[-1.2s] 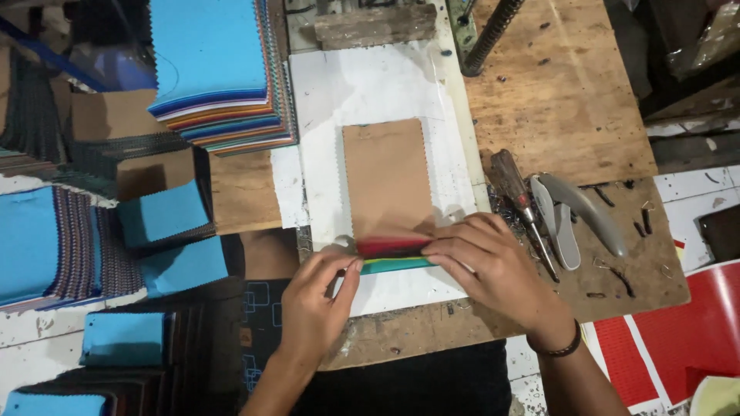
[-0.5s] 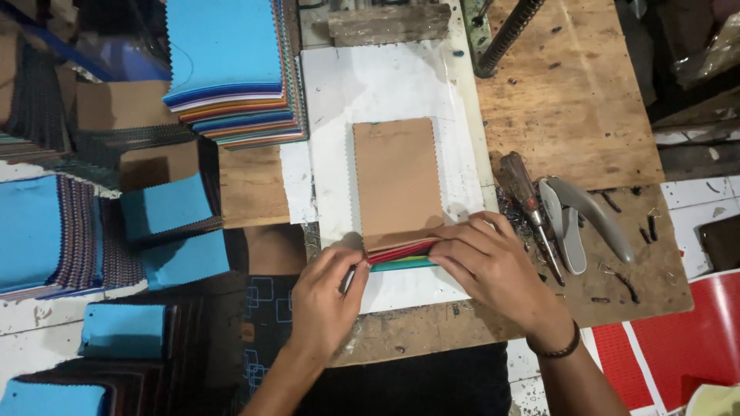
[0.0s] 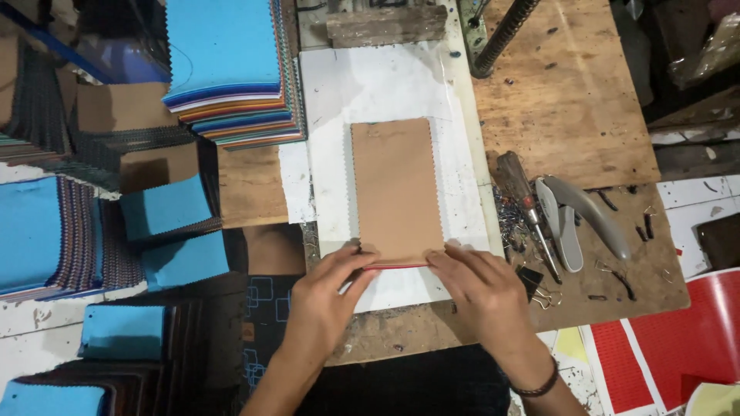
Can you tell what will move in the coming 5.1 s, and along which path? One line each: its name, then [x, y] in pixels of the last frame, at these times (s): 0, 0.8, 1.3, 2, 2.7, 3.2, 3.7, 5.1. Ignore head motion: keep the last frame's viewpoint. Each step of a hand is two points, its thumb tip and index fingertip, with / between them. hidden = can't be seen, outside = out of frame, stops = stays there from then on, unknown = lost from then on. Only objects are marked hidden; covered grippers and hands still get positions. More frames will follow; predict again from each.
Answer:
tan-topped fabric swatch stack: [395, 194] [394, 196] [399, 196] [405, 202] [414, 211] [408, 208] [404, 194] [408, 198]
grey stapler: [577, 218] [577, 218] [541, 207] [480, 187] [392, 189] [387, 186] [376, 187] [435, 179]
left hand: [376, 280]/[375, 257] [378, 279]/[377, 258] [385, 279]/[385, 261] [417, 300]/[413, 275] [352, 178]/[345, 171] [350, 178]/[345, 179] [348, 178]/[348, 181] [342, 178]/[340, 182]
right hand: [434, 271]/[432, 256] [434, 273]/[433, 256] [526, 208]/[546, 189] [455, 191]/[460, 156] [379, 192]/[381, 169] [378, 200]/[376, 170] [365, 198]/[368, 168] [428, 155]/[424, 137]

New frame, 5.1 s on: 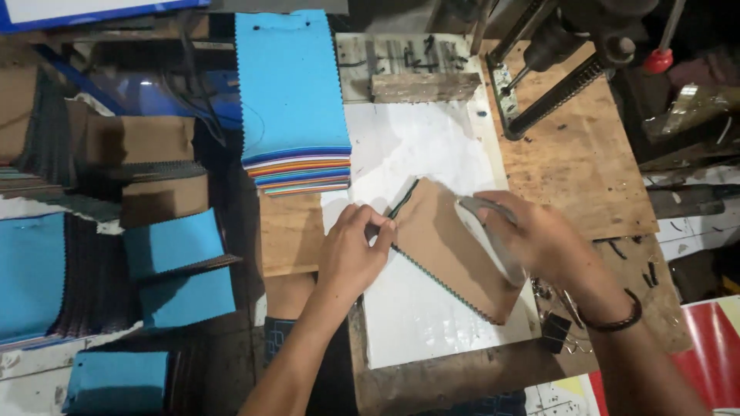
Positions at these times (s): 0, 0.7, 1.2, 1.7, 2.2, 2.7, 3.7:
tan-topped fabric swatch stack: [453, 248] [450, 246] [452, 243] [453, 236] [453, 246] [453, 247] [462, 237]
grey stapler: [490, 235] [429, 233] [424, 228] [428, 237] [431, 235] [429, 235] [435, 230]
right hand: [482, 212]/[471, 192] [410, 239]/[410, 221] [418, 230]/[419, 222] [412, 246]/[411, 213] [420, 246]/[412, 214] [413, 244]/[409, 211] [418, 236]/[408, 221]

